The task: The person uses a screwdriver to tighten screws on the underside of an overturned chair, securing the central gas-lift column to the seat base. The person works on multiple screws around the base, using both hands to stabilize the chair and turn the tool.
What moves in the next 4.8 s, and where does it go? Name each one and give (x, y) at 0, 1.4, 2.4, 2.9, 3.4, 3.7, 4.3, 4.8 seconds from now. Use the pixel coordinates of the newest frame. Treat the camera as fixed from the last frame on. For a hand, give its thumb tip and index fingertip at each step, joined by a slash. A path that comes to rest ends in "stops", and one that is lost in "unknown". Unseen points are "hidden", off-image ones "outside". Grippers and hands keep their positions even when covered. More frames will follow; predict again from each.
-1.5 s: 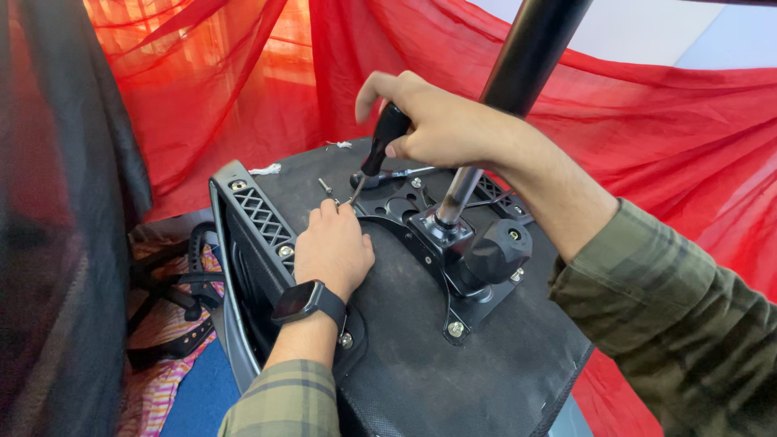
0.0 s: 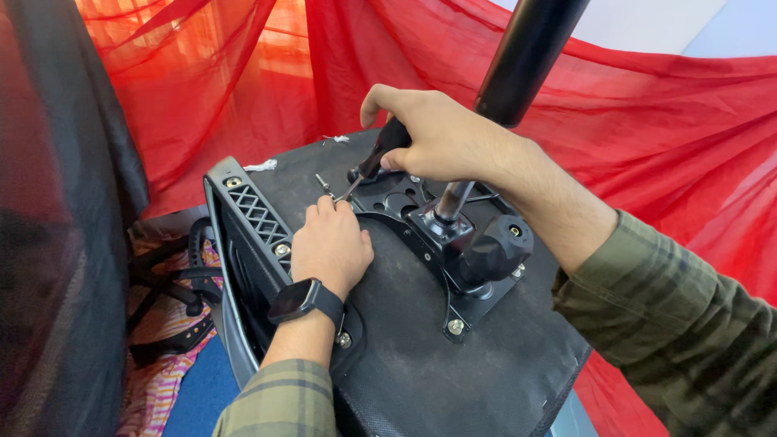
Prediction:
right hand: (388, 164)/(378, 123) (374, 118)/(396, 110) (370, 95)/(409, 99) (373, 123)/(402, 106) (374, 127)/(399, 104) (388, 144)/(372, 100) (375, 136)/(365, 81) (377, 137)/(354, 94)

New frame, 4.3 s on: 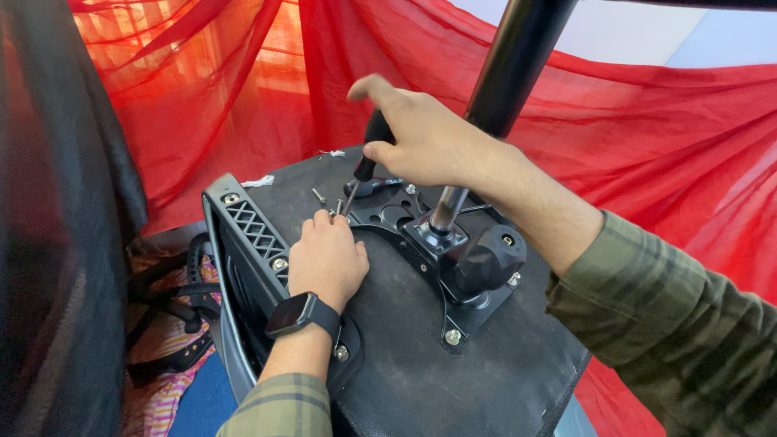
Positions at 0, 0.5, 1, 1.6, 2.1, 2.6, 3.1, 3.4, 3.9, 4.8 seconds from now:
right hand: (368, 150)/(358, 98) (371, 150)/(347, 111) (366, 156)/(352, 102) (370, 137)/(400, 128) (371, 142)/(394, 141) (371, 149)/(392, 133) (370, 150)/(378, 127) (365, 146)/(387, 107) (368, 151)/(404, 127) (374, 161)/(386, 110)

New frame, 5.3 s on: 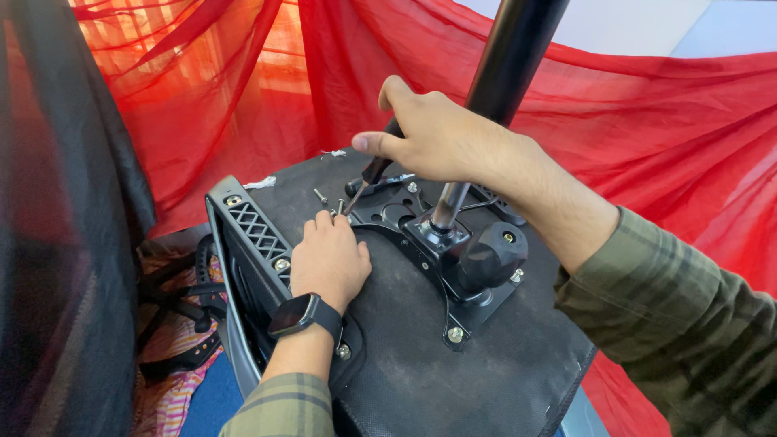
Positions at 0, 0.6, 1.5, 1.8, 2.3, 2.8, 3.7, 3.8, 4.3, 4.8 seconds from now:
large black-handled screwdriver: (378, 165) (381, 177) (444, 234) (449, 216) (442, 208) (437, 228) (529, 244) (524, 247) (515, 251) (516, 250)
left hand: (364, 246)/(341, 232) (364, 245)/(341, 231) (360, 240)/(336, 209) (365, 238)/(314, 212) (358, 239)/(320, 222) (348, 240)/(316, 229) (438, 331)/(432, 317) (440, 323)/(434, 315) stops
right hand: (371, 155)/(372, 129) (382, 169)/(408, 150) (455, 248)/(466, 219) (465, 232)/(478, 210) (455, 220)/(472, 201) (460, 236)/(463, 212) (535, 237)/(555, 184) (529, 241)/(547, 190) (535, 258)/(524, 209) (537, 259)/(525, 209)

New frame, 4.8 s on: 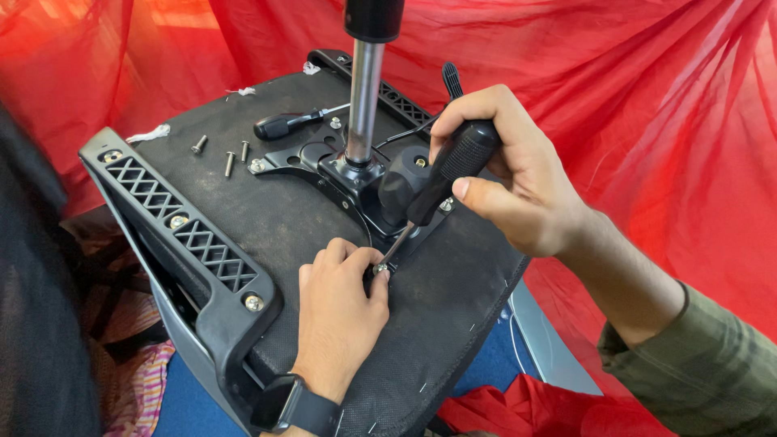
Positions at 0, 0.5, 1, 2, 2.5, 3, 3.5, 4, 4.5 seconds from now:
large black-handled screwdriver: (441, 182) (443, 183) (440, 179) (435, 181) (437, 182) (426, 183) (417, 177) stops
left hand: (383, 274)/(380, 262) (382, 274)/(382, 267) (382, 275)/(382, 263) (380, 272)/(383, 264) (383, 274)/(382, 266) (385, 275)/(381, 271) (386, 269)/(381, 265) (389, 276)/(381, 275) (402, 281)/(380, 279)
right hand: (465, 190)/(447, 132) (465, 188)/(449, 132) (461, 179)/(453, 127) (449, 180)/(438, 124) (453, 181)/(444, 125) (428, 171)/(417, 127) (403, 178)/(402, 109) (403, 181)/(410, 107) (414, 160)/(399, 107)

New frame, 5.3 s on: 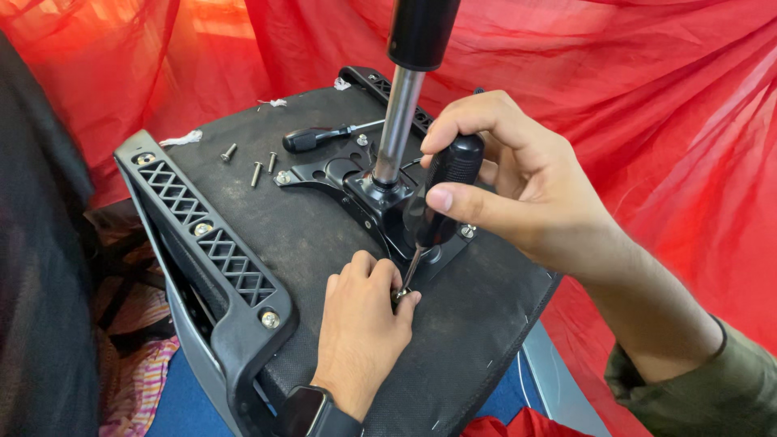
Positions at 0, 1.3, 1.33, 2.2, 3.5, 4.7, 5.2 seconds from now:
large black-handled screwdriver: (438, 209) (451, 206) (448, 206) (457, 203) (442, 215) (574, 191) (513, 265)
left hand: (416, 296)/(398, 290) (424, 297)/(387, 264) (424, 298)/(386, 263) (389, 290)/(384, 257) (407, 298)/(398, 282) (401, 303)/(389, 282) (399, 297)/(390, 280)
right hand: (440, 205)/(435, 147) (437, 200)/(440, 119) (438, 199)/(443, 113) (462, 201)/(449, 121) (443, 212)/(425, 157) (559, 114)/(550, 122) (456, 242)/(454, 221)

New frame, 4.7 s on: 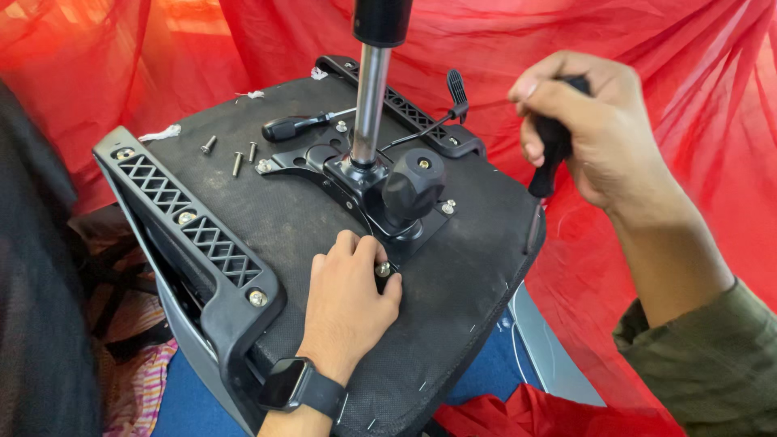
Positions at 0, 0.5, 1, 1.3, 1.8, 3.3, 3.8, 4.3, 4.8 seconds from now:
large black-handled screwdriver: (550, 158) (502, 241) (507, 239) (504, 254) (467, 249) (523, 182) (529, 160) (512, 178) (511, 181)
overturned black office chair: (341, 214) (343, 213) (343, 214) (341, 213) (343, 219) (346, 230) stops
left hand: (395, 282)/(382, 262) (393, 276)/(382, 261) (388, 284)/(379, 270) (370, 290)/(359, 274) (334, 298)/(340, 253) (433, 278)/(426, 266) (427, 279)/(419, 270) stops
right hand: (530, 84)/(523, 92) (446, 222)/(444, 202) (444, 229)/(445, 208) (438, 243)/(442, 221) (420, 269)/(431, 238) (509, 156)/(514, 119) (529, 148)/(551, 94) (509, 174)/(518, 124) (506, 176)/(512, 131)

